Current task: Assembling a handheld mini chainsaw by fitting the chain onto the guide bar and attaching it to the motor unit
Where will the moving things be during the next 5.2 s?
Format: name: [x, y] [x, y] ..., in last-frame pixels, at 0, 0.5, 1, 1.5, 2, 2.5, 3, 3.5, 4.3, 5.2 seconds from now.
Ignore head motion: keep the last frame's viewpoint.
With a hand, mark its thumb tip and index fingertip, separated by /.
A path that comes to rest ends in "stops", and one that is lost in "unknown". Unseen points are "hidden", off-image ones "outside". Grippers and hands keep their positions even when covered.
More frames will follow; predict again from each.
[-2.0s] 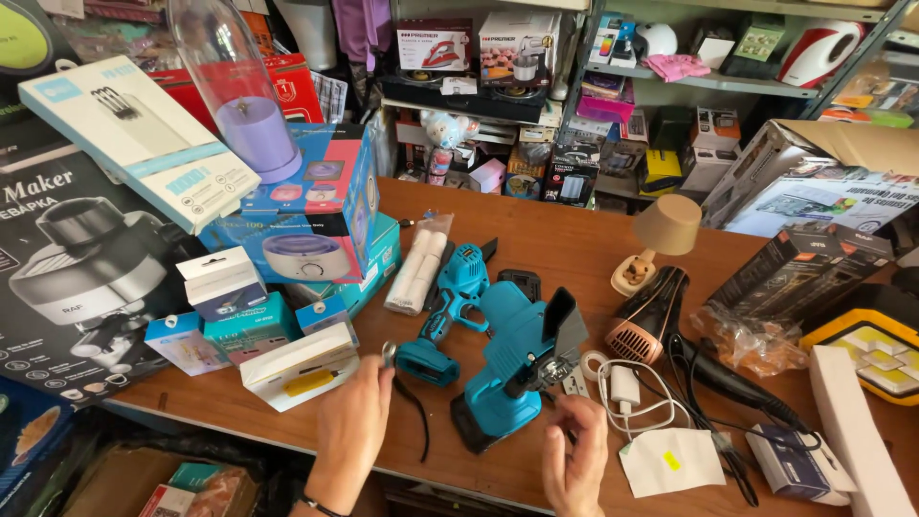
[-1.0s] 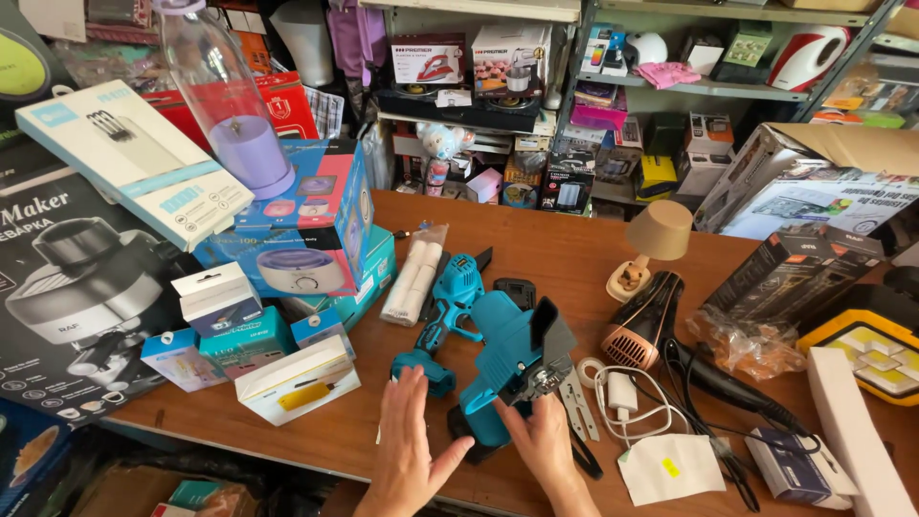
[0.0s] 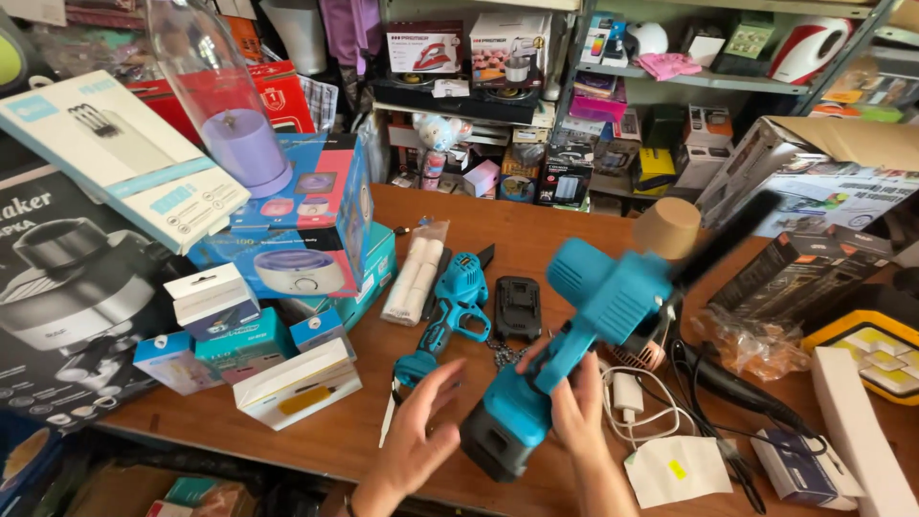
teal mini chainsaw with black guide bar: [615, 304] [618, 280] [638, 298] [649, 300] [659, 318] [673, 334] [741, 346] [652, 327] [684, 257] [553, 238]
black battery pack: [491, 447] [479, 374] [489, 379] [492, 378] [486, 364] [494, 376] [543, 448] [462, 428] [513, 421] [513, 421]
left hand: [455, 427]/[459, 360] [482, 377]/[487, 357] [493, 383]/[488, 430] [498, 394]/[500, 433] [514, 400]/[510, 384] [525, 415]/[491, 355] [546, 498]/[543, 430] [448, 449]/[450, 485] [518, 366]/[519, 344] [531, 345]/[530, 328]
right hand: [547, 363]/[546, 338] [538, 306]/[548, 299] [549, 308]/[560, 305] [549, 304]/[561, 300] [554, 313]/[569, 306] [573, 315]/[580, 320] [637, 300]/[648, 303] [560, 289]/[568, 297] [623, 305]/[655, 292] [552, 285]/[577, 259]

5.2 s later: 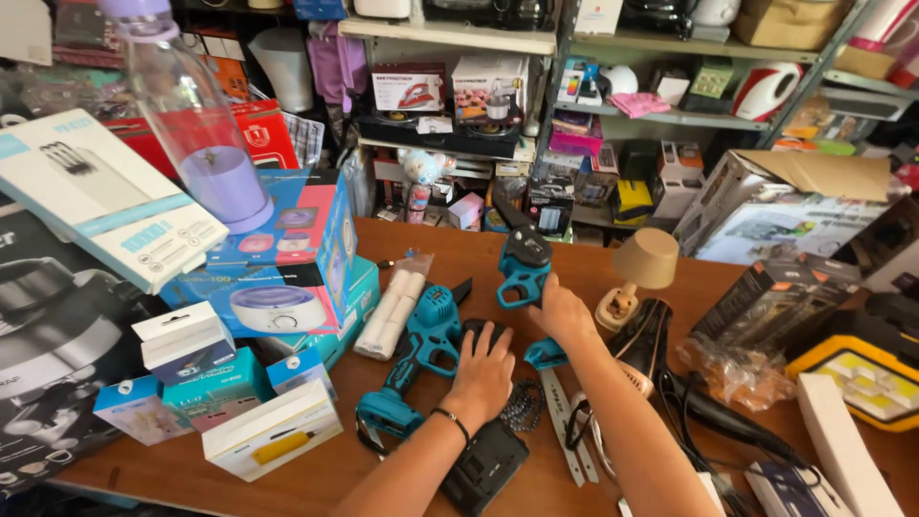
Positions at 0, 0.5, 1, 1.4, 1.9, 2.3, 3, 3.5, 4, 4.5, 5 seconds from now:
teal mini chainsaw with black guide bar: [526, 267] [516, 269] [510, 272] [503, 279] stops
black battery pack: [487, 465] [487, 465] [487, 465] [487, 465] [487, 465] [487, 465] [487, 465] [487, 465] [496, 441] [495, 326] [497, 331]
left hand: [507, 375]/[506, 357] [516, 379]/[516, 354] [509, 382]/[514, 352] [508, 385]/[515, 355] [495, 389]/[505, 362] [454, 393]/[466, 368] [399, 410]/[409, 385] [432, 419]/[430, 389] [498, 476]/[477, 407] [509, 349]/[474, 302] [525, 352]/[479, 305]
right hand: [526, 313]/[550, 287] [527, 312]/[542, 286] [532, 319]/[543, 283] [543, 317]/[535, 275] [551, 304]/[527, 278] [553, 304]/[528, 271] [479, 384]/[470, 345] [520, 363]/[513, 338] [528, 360]/[524, 341] [540, 355]/[532, 340] [536, 356]/[532, 340]

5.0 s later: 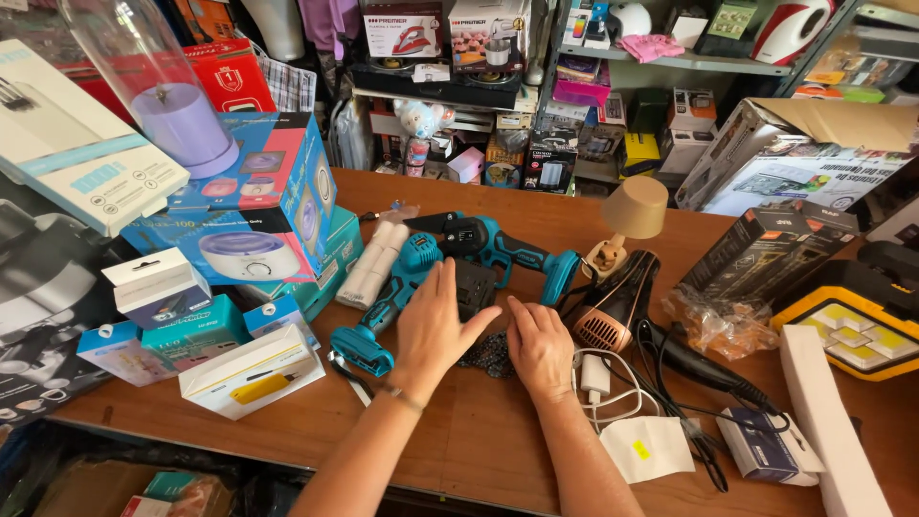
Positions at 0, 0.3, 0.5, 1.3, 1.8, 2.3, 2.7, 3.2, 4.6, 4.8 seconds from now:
black battery pack: [474, 289] [449, 295] stops
saw chain: [494, 352] [494, 352] [494, 352] [494, 352] [494, 352] [498, 363] [513, 331] [512, 306] [450, 184] [448, 181]
metal socket wrench with screwdriver tip: [353, 382] [353, 382] [338, 361] [340, 381] [348, 387] [349, 392] [349, 392] [349, 392] hidden hidden
left hand: [499, 310]/[453, 262] [394, 385]/[393, 375] [351, 411]/[374, 390] [349, 392]/[364, 396] [353, 427]/[375, 410] [462, 406]/[462, 381] [519, 357]/[518, 323] [515, 348]/[515, 335] [473, 254]/[476, 243] [485, 273]/[483, 258]
right hand: [514, 315]/[509, 298] [513, 316]/[508, 294] [515, 313]/[508, 289] [518, 323]/[506, 297] [505, 382]/[501, 331] [506, 373]/[502, 358] [511, 332]/[512, 320] [536, 310]/[540, 305] [537, 235]/[534, 231] [541, 216]/[537, 219]

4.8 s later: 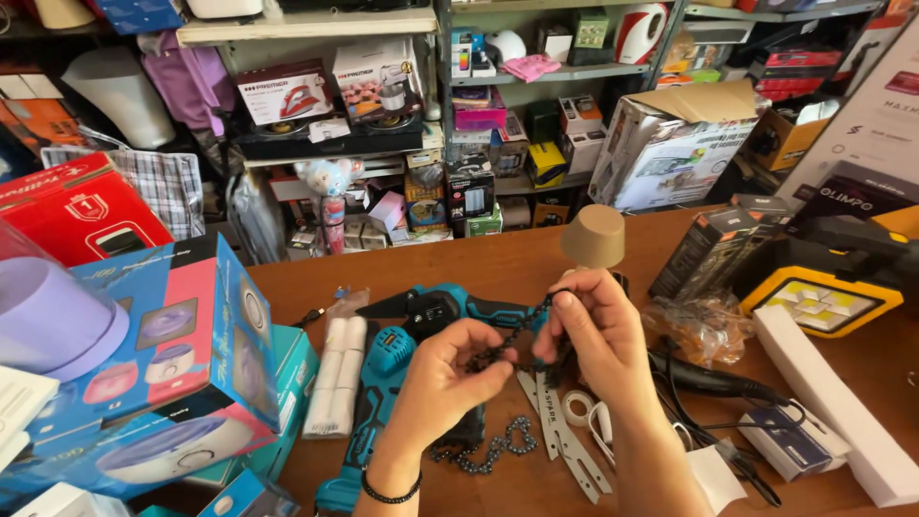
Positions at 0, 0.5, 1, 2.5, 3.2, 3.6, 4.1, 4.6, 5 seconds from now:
saw chain: [520, 333] [493, 329] [502, 342] [487, 316] [518, 331] [508, 328] [484, 322] [471, 308] [476, 307]
left hand: [510, 367]/[502, 350] [466, 330]/[457, 316] [486, 340]/[492, 337] [480, 331]/[461, 337] [503, 348]/[482, 353] [509, 349]/[510, 341] [478, 329]/[462, 319] [453, 312]/[461, 295] [464, 321]/[464, 304]
right hand: [562, 296]/[557, 299] [533, 318]/[526, 310] [521, 350]/[520, 329] [507, 323]/[501, 320] [532, 305]/[526, 304] [521, 314]/[514, 307] [503, 307]/[515, 302] [480, 343]/[488, 320] [496, 315]/[491, 304]

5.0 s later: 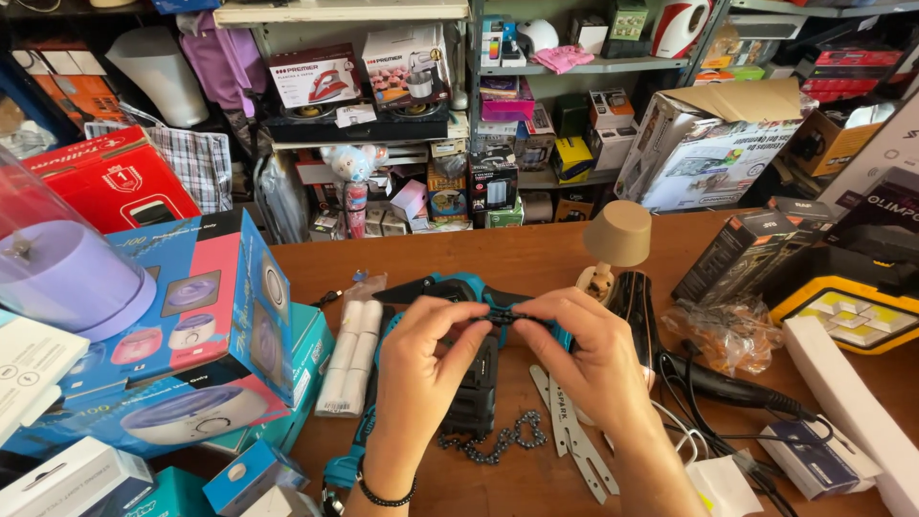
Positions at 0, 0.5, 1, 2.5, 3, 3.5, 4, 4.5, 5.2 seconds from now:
saw chain: [500, 314] [508, 332] [505, 349] [480, 329] [498, 325] [508, 335] [508, 344] [523, 311] [517, 313]
left hand: [486, 329]/[487, 311] [482, 327]/[484, 330] [498, 341]/[493, 334] [473, 322]/[469, 315] [474, 330]/[472, 322] [495, 341]/[496, 339] [466, 317]/[474, 320] [504, 353]/[510, 322] [511, 343]/[503, 319]
right hand: [522, 325]/[516, 313] [532, 325]/[525, 309] [530, 332]/[527, 294] [482, 354]/[489, 352] [525, 322]/[519, 318] [548, 316]/[541, 312] [547, 322]/[557, 305] [577, 300]/[574, 282] [574, 292]/[574, 283]

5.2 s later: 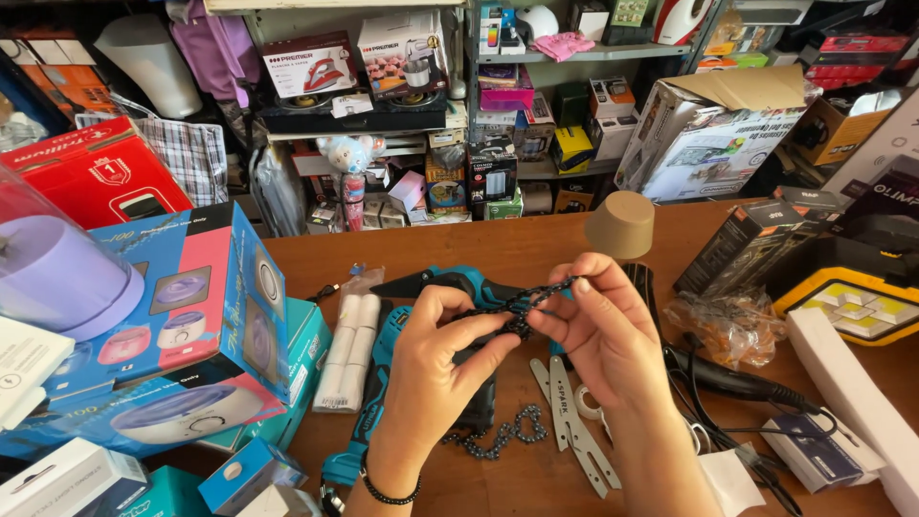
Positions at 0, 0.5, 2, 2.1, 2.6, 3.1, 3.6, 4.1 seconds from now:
saw chain: [520, 307] [504, 315] [508, 336] [507, 336] [514, 353] [505, 353] [504, 345] [508, 362]
left hand: [514, 338]/[506, 313] [491, 323]/[487, 312] [486, 335]/[485, 323] [486, 332]/[483, 324] [506, 342]/[505, 331] [492, 333]/[501, 329] [483, 327]/[480, 337] [500, 344]/[498, 358]
right hand: [579, 286]/[578, 276] [551, 303]/[530, 288] [532, 326]/[527, 316] [528, 328]/[523, 317] [527, 336]/[517, 330] [518, 351]/[502, 325] [525, 347]/[535, 293] [524, 352]/[517, 352]

